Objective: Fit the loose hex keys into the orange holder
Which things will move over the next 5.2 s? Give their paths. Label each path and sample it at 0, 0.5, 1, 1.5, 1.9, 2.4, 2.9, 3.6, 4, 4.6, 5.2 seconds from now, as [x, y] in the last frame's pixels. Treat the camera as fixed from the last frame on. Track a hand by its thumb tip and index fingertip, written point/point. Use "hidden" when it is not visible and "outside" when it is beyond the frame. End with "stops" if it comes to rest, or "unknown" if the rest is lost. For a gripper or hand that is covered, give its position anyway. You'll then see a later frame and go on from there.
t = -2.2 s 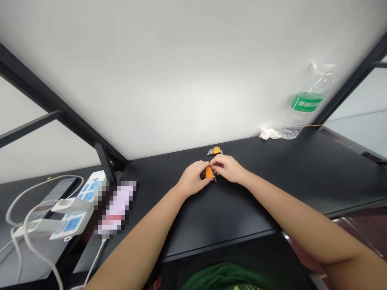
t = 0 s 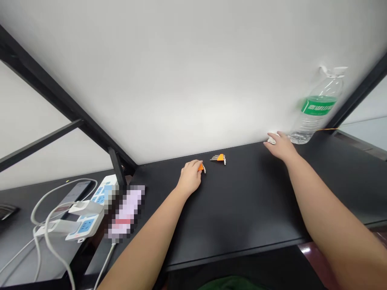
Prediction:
orange holder with hex key set: [201, 168] [201, 169] [201, 169] [194, 166] stops
orange hex key holder: [220, 158] [220, 158] [220, 158] [221, 169] [219, 180] [216, 180] stops
crumpled white tissue: [273, 138] [244, 150] [244, 147] [244, 147] [244, 147] [251, 144] [275, 144] stops
large silver hex key: hidden hidden hidden hidden hidden hidden hidden [219, 174] [223, 172] [224, 170] [225, 168]
silver hex key: hidden hidden hidden hidden hidden hidden hidden hidden hidden [221, 177] [228, 172]
left hand: [199, 171]/[203, 163] [199, 172]/[204, 165] [200, 172]/[204, 165] [194, 165]/[196, 164] [209, 173]/[210, 166] [217, 183]/[218, 176] [220, 184]/[219, 176] [220, 184]/[219, 176] [219, 183]/[218, 175] [219, 184]/[219, 178] [219, 185]/[217, 178]
right hand: [263, 143]/[265, 136] [240, 157]/[243, 162] [228, 162]/[227, 158] [224, 169]/[218, 169] [217, 171]/[215, 172] [237, 152]/[237, 147] [220, 171]/[218, 170] [223, 174]/[221, 175] [232, 170]/[231, 170] [224, 178]/[224, 177] [235, 172]/[232, 167]

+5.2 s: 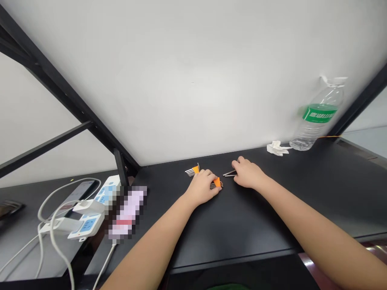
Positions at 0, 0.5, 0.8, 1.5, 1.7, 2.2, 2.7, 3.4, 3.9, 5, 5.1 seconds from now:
silver hex key: hidden hidden [221, 180] [229, 176] [229, 175] hidden hidden hidden hidden hidden hidden
right hand: [237, 175]/[235, 170] [233, 170]/[232, 172] [224, 182]/[224, 183] [236, 174]/[233, 170] [237, 172]/[233, 171] [223, 184]/[224, 185] [237, 177]/[234, 171] [238, 174]/[232, 173] [223, 187]/[223, 187] [235, 174]/[233, 173] [234, 174]/[233, 174]

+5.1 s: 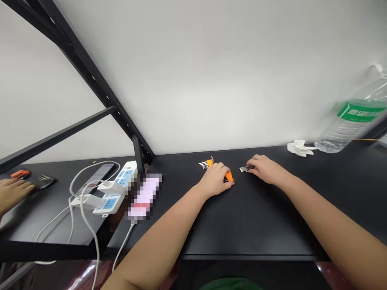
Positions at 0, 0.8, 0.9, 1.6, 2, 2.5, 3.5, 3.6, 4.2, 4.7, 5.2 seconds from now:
right hand: [250, 169]/[248, 169] [245, 169]/[253, 170] [246, 171]/[252, 171] [255, 169]/[252, 171] [236, 179]/[235, 179] [236, 178]/[236, 181] [250, 177]/[252, 180] [248, 177]/[250, 179] [253, 172]/[254, 171] [256, 170]/[250, 167] [237, 179]/[237, 181]

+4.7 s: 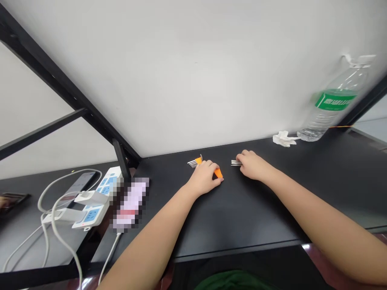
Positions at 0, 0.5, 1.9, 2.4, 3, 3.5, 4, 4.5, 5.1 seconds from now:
right hand: [244, 165]/[238, 163] [225, 176]/[226, 178] [243, 161]/[240, 164] [246, 168]/[245, 167] [246, 171]/[245, 172] [243, 166]/[241, 166] [247, 162]/[241, 161] [242, 174]/[240, 176] [247, 172]/[249, 174]

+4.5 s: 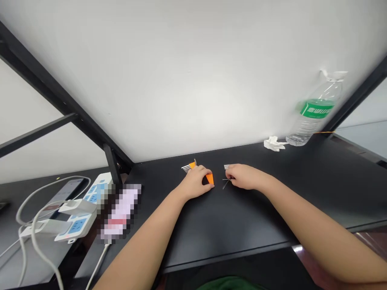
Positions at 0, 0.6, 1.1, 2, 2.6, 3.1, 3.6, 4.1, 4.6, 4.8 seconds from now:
orange hex key holder: [210, 179] [211, 178] [211, 178] [211, 178] [211, 178] [210, 177] [209, 169] [215, 175] [211, 172] [209, 169]
large silver hex key: [233, 165] [233, 165] [233, 165] [233, 165] [233, 165] [239, 162] [219, 162] [221, 167] [213, 172] [211, 172]
small silver hex key: [226, 184] [232, 182] [237, 188] hidden hidden hidden hidden hidden hidden hidden
left hand: [213, 185]/[213, 175] [212, 185]/[213, 175] [212, 185]/[213, 175] [212, 185]/[214, 175] [213, 184]/[214, 173] [213, 184]/[213, 173] [210, 176]/[212, 166] [216, 182]/[219, 171] [210, 169]/[211, 163] [206, 166]/[210, 162]
right hand: [234, 179]/[233, 181] [240, 177]/[241, 179] [244, 184]/[241, 185] [236, 169]/[236, 168] [242, 163]/[238, 163] [247, 163]/[245, 160] [230, 162]/[226, 163] [227, 167]/[220, 168] [241, 160]/[238, 160] [241, 163]/[240, 164]

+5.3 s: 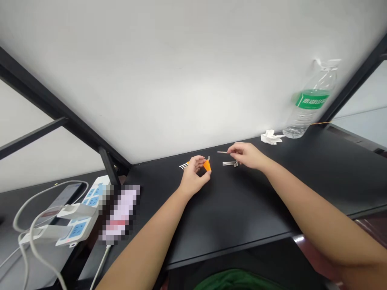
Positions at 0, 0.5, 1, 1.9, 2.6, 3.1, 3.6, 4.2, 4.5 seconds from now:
silver hex key: [224, 152] [217, 160] [218, 162] [211, 163] [210, 162] [209, 161] hidden hidden hidden
silver hex key: hidden hidden hidden [230, 162] [231, 162] [223, 158] [217, 165] stops
left hand: [211, 172]/[204, 160] [212, 174]/[207, 161] [212, 176]/[209, 163] [211, 174]/[217, 163] [211, 176]/[212, 162] [210, 175]/[208, 160] [211, 176]/[211, 162] [214, 178]/[214, 164] [215, 175]/[212, 161]
right hand: [233, 155]/[228, 155] [227, 159]/[221, 162] [228, 159]/[220, 162] [237, 158]/[235, 160] [240, 164]/[239, 164] [232, 161]/[227, 161] [226, 163]/[219, 165] [219, 169]/[215, 171] [218, 167]/[215, 170]

